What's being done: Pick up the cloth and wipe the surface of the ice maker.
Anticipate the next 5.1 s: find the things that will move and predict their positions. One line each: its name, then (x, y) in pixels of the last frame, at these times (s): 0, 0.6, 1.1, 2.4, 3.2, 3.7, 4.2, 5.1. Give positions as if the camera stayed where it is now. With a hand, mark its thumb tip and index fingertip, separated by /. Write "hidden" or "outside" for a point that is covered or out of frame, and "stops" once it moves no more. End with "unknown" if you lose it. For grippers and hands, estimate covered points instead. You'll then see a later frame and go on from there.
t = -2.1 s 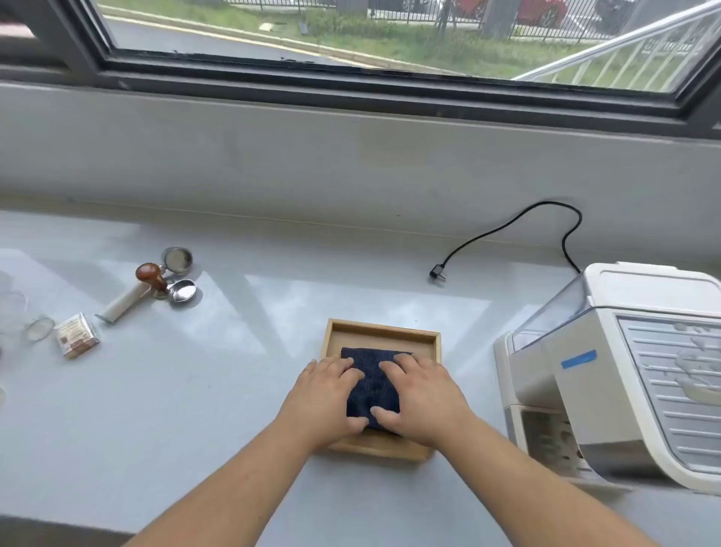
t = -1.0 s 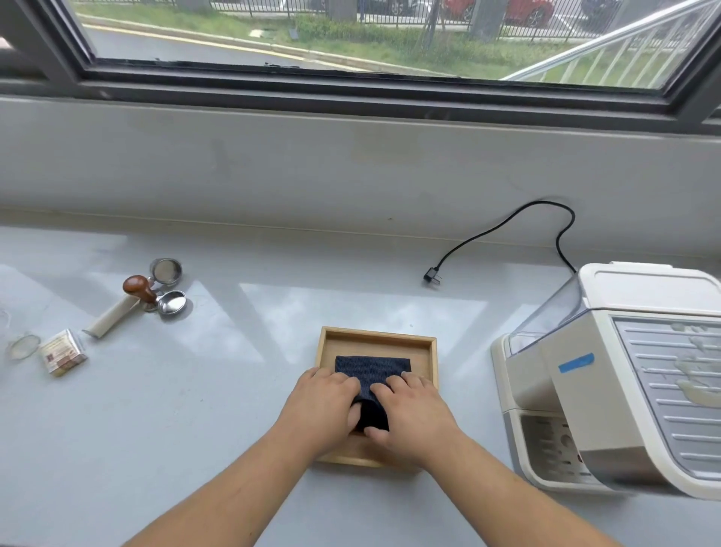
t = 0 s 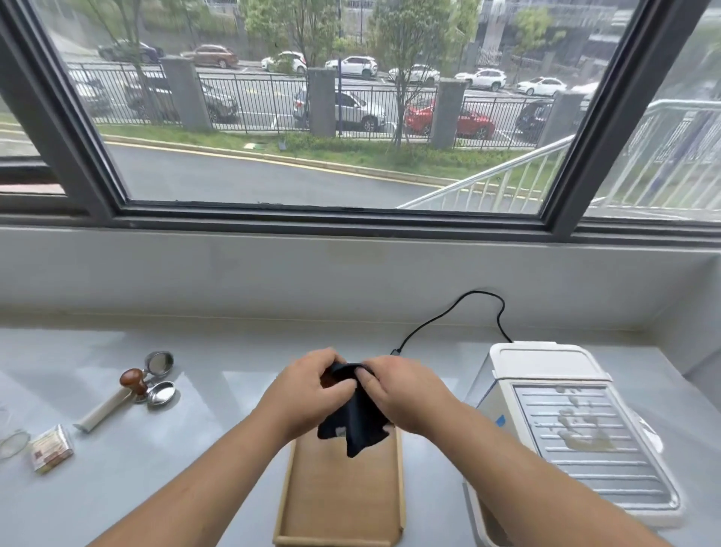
dark blue cloth: (355, 409) (410, 348) (524, 282) (545, 366) (569, 375) (589, 390) (608, 417) (625, 478)
left hand: (348, 383)/(344, 380) (377, 295)/(372, 298) (475, 241)/(475, 245) (566, 428)/(519, 344) (576, 436)/(510, 343) (579, 448)/(525, 345) (575, 461)/(539, 350) (578, 426)/(536, 354)
right hand: (358, 367)/(367, 387) (454, 284)/(468, 304) (606, 216)/(595, 236) (552, 357)/(545, 353) (533, 366)/(522, 352) (561, 402)/(544, 383) (578, 433)/(562, 413) (624, 499)/(607, 482)

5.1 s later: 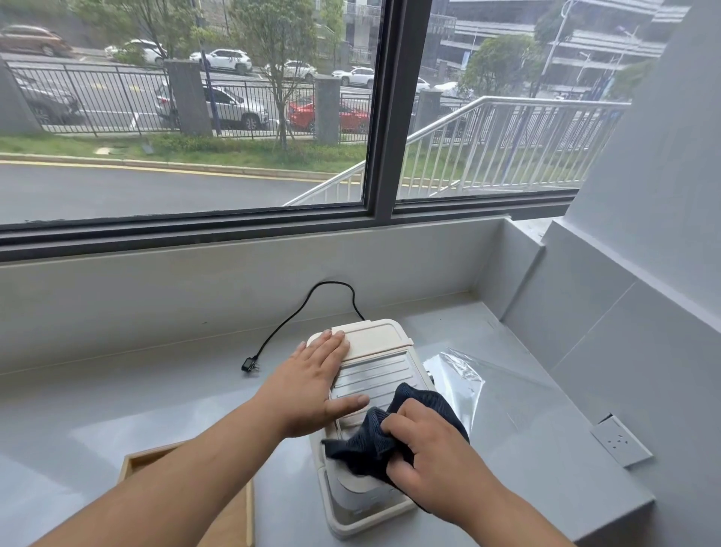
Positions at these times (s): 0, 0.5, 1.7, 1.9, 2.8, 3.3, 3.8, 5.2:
dark blue cloth: (394, 434) (384, 372) (383, 377) (388, 399) (393, 393) (392, 343) (388, 310) (449, 381)
left hand: (365, 397)/(346, 336) (359, 397)/(346, 338) (332, 370)/(346, 336) (341, 366)/(347, 339) (365, 380)/(363, 341) (379, 378)/(364, 343) (392, 386)/(379, 342) (391, 382)/(375, 343)
right hand: (393, 454)/(384, 442) (394, 377)/(385, 363) (359, 388)/(358, 379) (356, 420)/(354, 410) (413, 400)/(391, 384) (413, 348)/(396, 331) (400, 310)/(387, 306) (455, 414)/(449, 417)

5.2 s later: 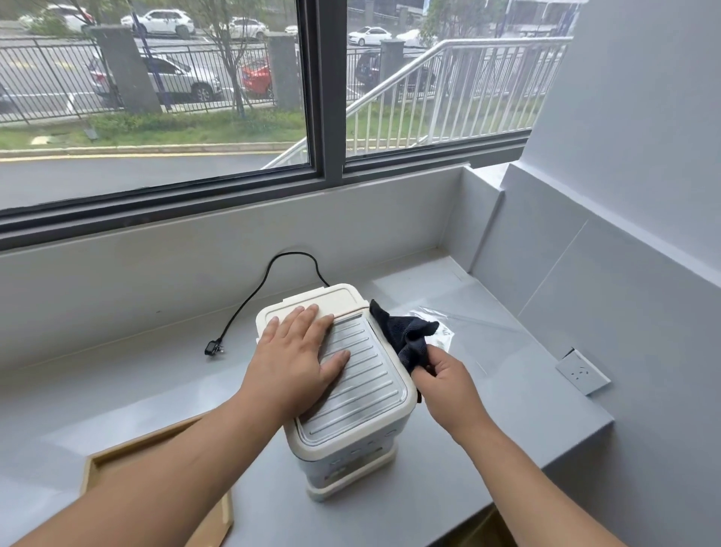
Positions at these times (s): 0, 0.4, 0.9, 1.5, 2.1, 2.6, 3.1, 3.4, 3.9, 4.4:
dark blue cloth: (406, 338) (421, 398) (378, 446) (304, 475) (299, 434) (287, 417) (272, 423) (280, 422) (268, 384) (265, 369)
left hand: (345, 347)/(328, 310) (344, 348)/(328, 311) (332, 382)/(329, 375) (273, 438)/(249, 461) (238, 418)/(274, 422) (266, 414)/(248, 409) (265, 392)/(267, 386) (264, 383)/(257, 376) (257, 352)/(248, 346) (262, 325)/(260, 322)
right hand: (413, 370)/(407, 374) (423, 427)/(413, 412) (357, 476)/(372, 493) (268, 509)/(275, 512) (249, 474)/(243, 442) (271, 493)/(266, 482) (277, 438)/(254, 424) (299, 409)/(297, 377) (301, 409)/(310, 368) (305, 411)/(312, 372)

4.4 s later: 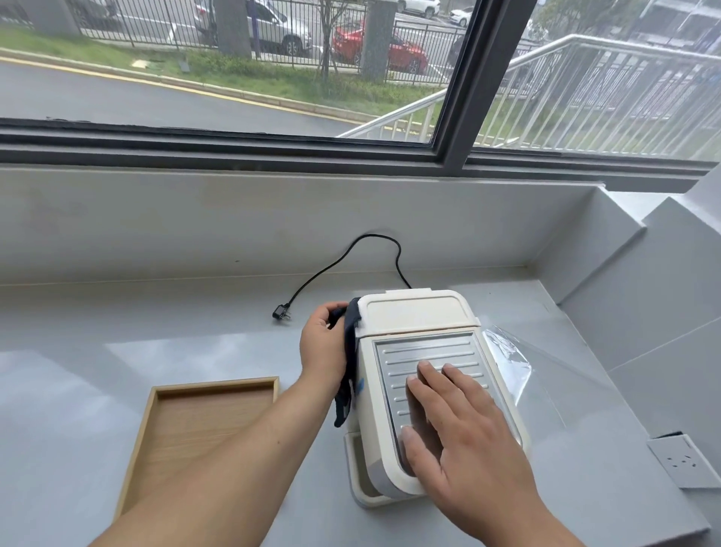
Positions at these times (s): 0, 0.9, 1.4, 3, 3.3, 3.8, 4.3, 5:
dark blue cloth: (348, 359) (338, 401) (334, 425) (460, 513) (473, 497) (486, 444) (469, 465) (455, 415)
left hand: (354, 311)/(352, 307) (347, 383)/(342, 360) (343, 436)/(340, 414) (438, 503)/(455, 487) (466, 496)/(475, 461) (542, 491)/(530, 446) (565, 430)/(561, 414) (498, 374)/(462, 336)
right hand: (408, 433)/(413, 386) (412, 436)/(415, 387) (409, 434)/(412, 386) (502, 536)/(489, 527) (486, 513)/(475, 478) (494, 449)/(491, 445) (476, 440)/(466, 438) (461, 397)/(452, 403)

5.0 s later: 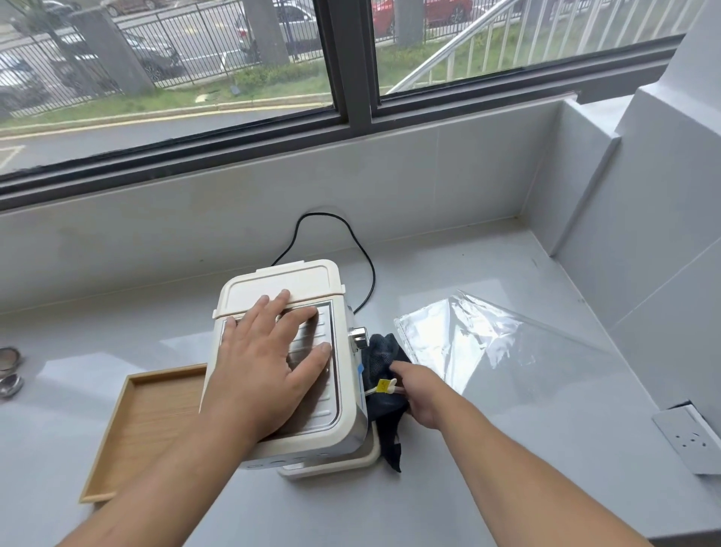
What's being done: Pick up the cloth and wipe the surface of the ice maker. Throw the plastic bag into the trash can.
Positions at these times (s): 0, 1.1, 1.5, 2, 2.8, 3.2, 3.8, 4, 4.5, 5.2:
dark blue cloth: (386, 389) (373, 316) (356, 280) (332, 286) (298, 361) (310, 367) (277, 354) stops
left hand: (323, 343)/(313, 306) (322, 344)/(310, 309) (322, 342)/(310, 306) (244, 333)/(246, 298) (226, 338)/(238, 335) (240, 367)/(259, 307) (387, 383)/(397, 306) (448, 395)/(455, 316) (523, 398)/(516, 330) (502, 413)/(484, 357)
right hand: (388, 371)/(377, 377) (357, 300)/(340, 309) (331, 271)/(309, 265) (275, 324)/(272, 327) (225, 400)/(216, 387) (261, 376)/(293, 320) (401, 368)/(440, 315) (462, 368)/(499, 316) (529, 385)/(558, 338) (518, 407)/(540, 358)

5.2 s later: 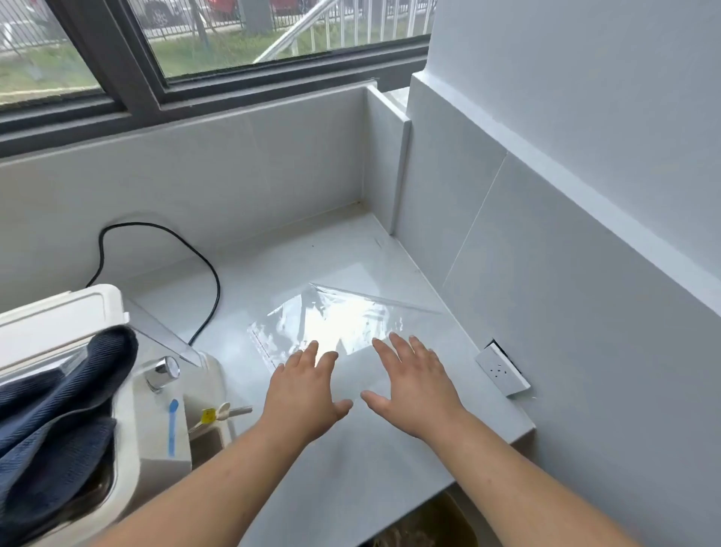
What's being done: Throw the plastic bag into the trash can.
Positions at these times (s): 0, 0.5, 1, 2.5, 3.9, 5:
clear plastic bag: (344, 336) (344, 336) (342, 338) (361, 321) outside outside
left hand: (353, 397)/(332, 347) (336, 393)/(323, 369) (326, 370)/(323, 376) (350, 290)/(366, 282) outside outside
right hand: (364, 388)/(379, 335) (366, 401)/(377, 351) (369, 398)/(379, 350) (417, 289)/(422, 299) outside outside

